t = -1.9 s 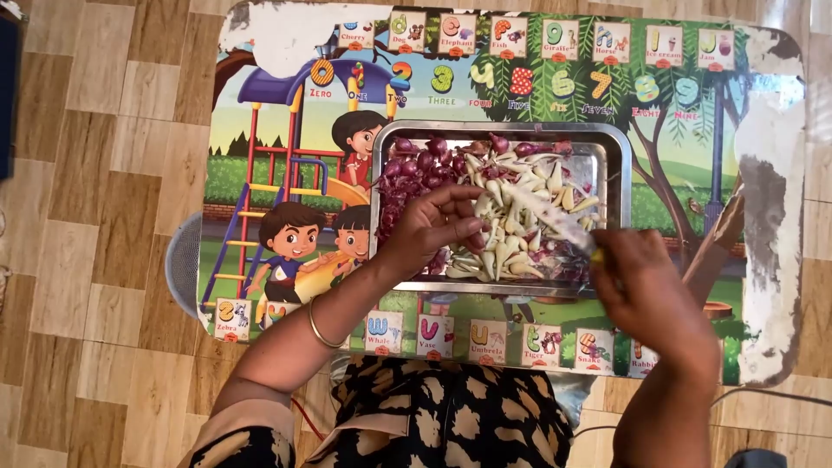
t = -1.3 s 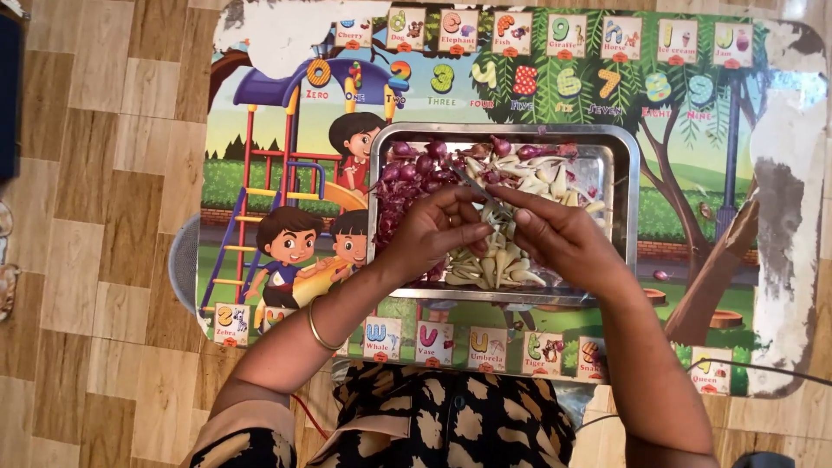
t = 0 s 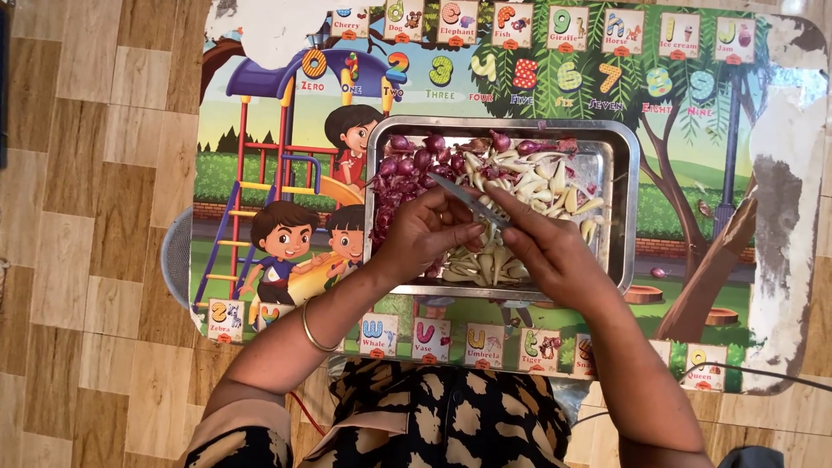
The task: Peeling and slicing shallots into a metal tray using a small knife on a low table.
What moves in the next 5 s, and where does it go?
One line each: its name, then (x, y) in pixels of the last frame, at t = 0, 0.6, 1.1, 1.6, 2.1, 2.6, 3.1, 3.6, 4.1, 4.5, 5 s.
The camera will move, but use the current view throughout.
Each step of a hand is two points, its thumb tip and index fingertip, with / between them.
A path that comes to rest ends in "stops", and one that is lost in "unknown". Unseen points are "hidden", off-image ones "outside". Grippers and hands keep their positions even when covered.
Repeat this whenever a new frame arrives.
small knife: (482, 211) (491, 201) (498, 213) (498, 217) (497, 216) (486, 211) (479, 212) (503, 191) (508, 209) (508, 211) (477, 213)
left hand: (479, 226)/(478, 203) (475, 232)/(479, 198) (481, 235)/(484, 199) (481, 236)/(481, 198) (480, 231)/(483, 209) (472, 216)/(478, 197) (469, 214)/(474, 193) stops
right hand: (513, 238)/(494, 189) (525, 231)/(498, 198) (514, 238)/(495, 188) (518, 243)/(493, 197) (531, 236)/(501, 203) (516, 233)/(502, 178) (512, 233)/(494, 183) (533, 221)/(507, 185) (531, 228)/(506, 190) (526, 230)/(501, 188) (514, 238)/(494, 186)

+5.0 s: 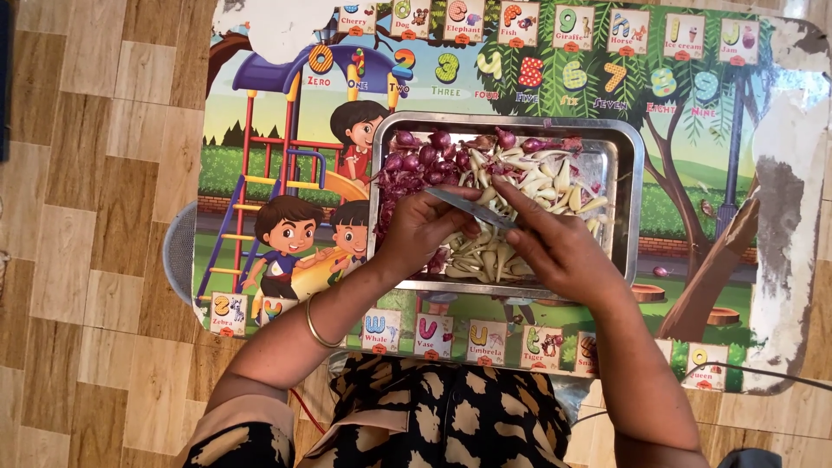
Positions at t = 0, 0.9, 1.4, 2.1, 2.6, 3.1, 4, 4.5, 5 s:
small knife: (481, 212) (499, 207) (497, 198) (490, 197) (488, 196) (488, 195) (502, 191) (484, 208) (488, 198)
right hand: (518, 238)/(499, 185) (528, 230)/(500, 197) (531, 225)/(505, 192) (522, 227)/(500, 193) (522, 229)/(502, 194) (518, 226)/(500, 194) (533, 221)/(506, 182) (512, 234)/(490, 204) (519, 229)/(497, 192)

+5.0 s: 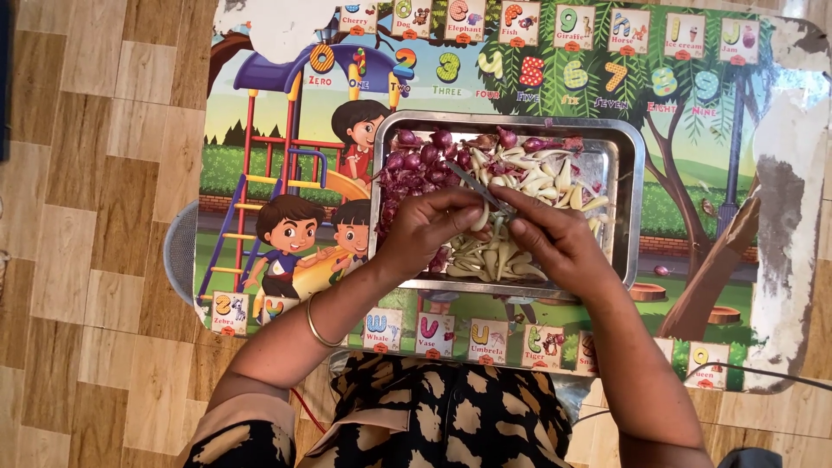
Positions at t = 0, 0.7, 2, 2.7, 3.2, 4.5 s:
small knife: (489, 196) (490, 198) (483, 187) (531, 193) (479, 216) (484, 212)
left hand: (473, 212)/(483, 204) (474, 215)/(487, 204) (473, 216)/(482, 197) (475, 222)/(484, 197) (478, 231)/(482, 197) (482, 229)/(481, 192)
right hand: (520, 228)/(498, 191) (521, 230)/(500, 191) (514, 218)/(498, 183) (542, 217)/(530, 168) (505, 243)/(500, 183) (510, 237)/(496, 188)

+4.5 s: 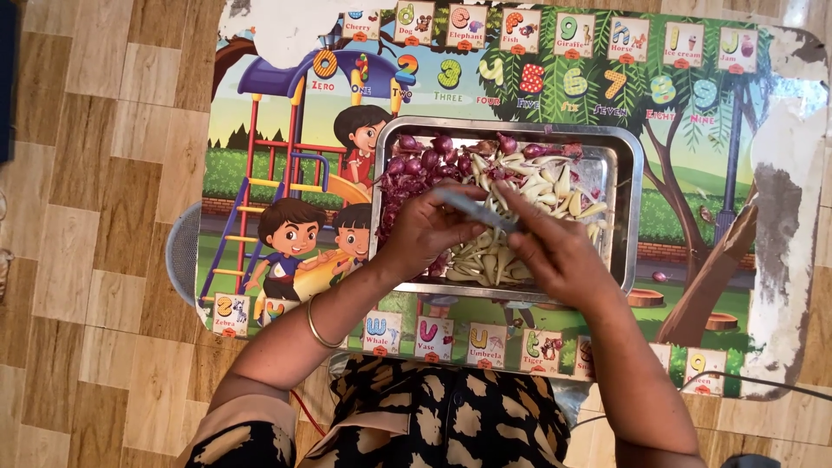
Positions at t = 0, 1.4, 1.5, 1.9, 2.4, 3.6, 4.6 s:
small knife: (486, 214) (489, 200) (495, 198) (496, 203) (486, 213) (498, 221) (493, 217)
pale garlic clove: hidden (472, 212) (475, 211) (473, 207) hidden (487, 217) (487, 221)
left hand: (484, 231)/(483, 195) (481, 223)/(479, 201) (482, 222)/(481, 202) (476, 211)/(484, 192) (469, 214)/(477, 196) (477, 227)/(484, 214) (482, 237)/(479, 215)
right hand: (512, 240)/(498, 191) (521, 233)/(501, 191) (527, 229)/(506, 192) (526, 235)/(505, 195) (515, 243)/(503, 186) (526, 242)/(498, 213) (519, 240)/(497, 209)

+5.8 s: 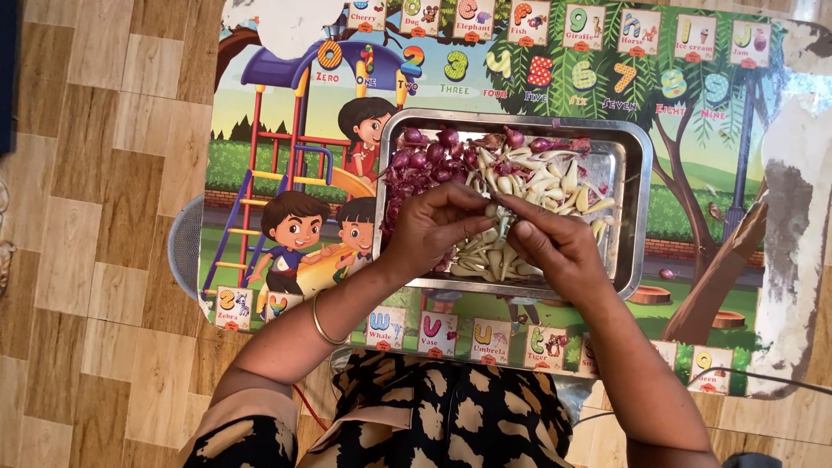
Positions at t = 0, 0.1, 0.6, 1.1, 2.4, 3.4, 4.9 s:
small knife: (501, 212) (493, 208) (484, 207) (508, 211) (486, 205) (491, 206) (501, 197)
left hand: (491, 225)/(484, 205) (491, 223)/(484, 204) (489, 223)/(482, 215) (495, 205)/(495, 196) (491, 215)/(486, 214) (479, 206)/(488, 187) (493, 211)/(486, 189)
right hand: (525, 230)/(505, 201) (518, 234)/(500, 201) (514, 242)/(497, 207) (535, 234)/(513, 198) (516, 238)/(498, 200) (517, 229)/(515, 166) (517, 222)/(505, 195)

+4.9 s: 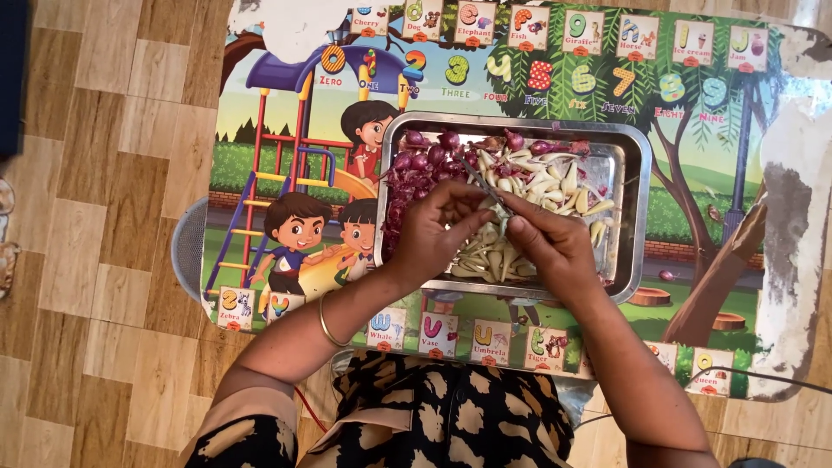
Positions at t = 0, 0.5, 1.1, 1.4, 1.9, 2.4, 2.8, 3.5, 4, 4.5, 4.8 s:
small knife: (498, 202) (485, 215) (490, 203) (509, 221) (481, 220) (511, 212) (489, 217) (498, 200) (515, 200) (492, 212) (533, 189)
left hand: (490, 215)/(483, 194) (481, 220)/(486, 203) (485, 222)/(491, 210) (482, 216)/(492, 207) (482, 227)/(492, 214) (484, 221)/(492, 211) (476, 210)/(490, 196) stops
right hand: (514, 226)/(501, 200) (512, 241)/(495, 201) (523, 236)/(506, 209) (534, 241)/(527, 213) (517, 245)/(498, 209) (538, 228)/(516, 201) (522, 239)/(514, 180) (529, 227)/(508, 195) (544, 220)/(517, 190) (519, 238)/(505, 187) (546, 216)/(530, 172)

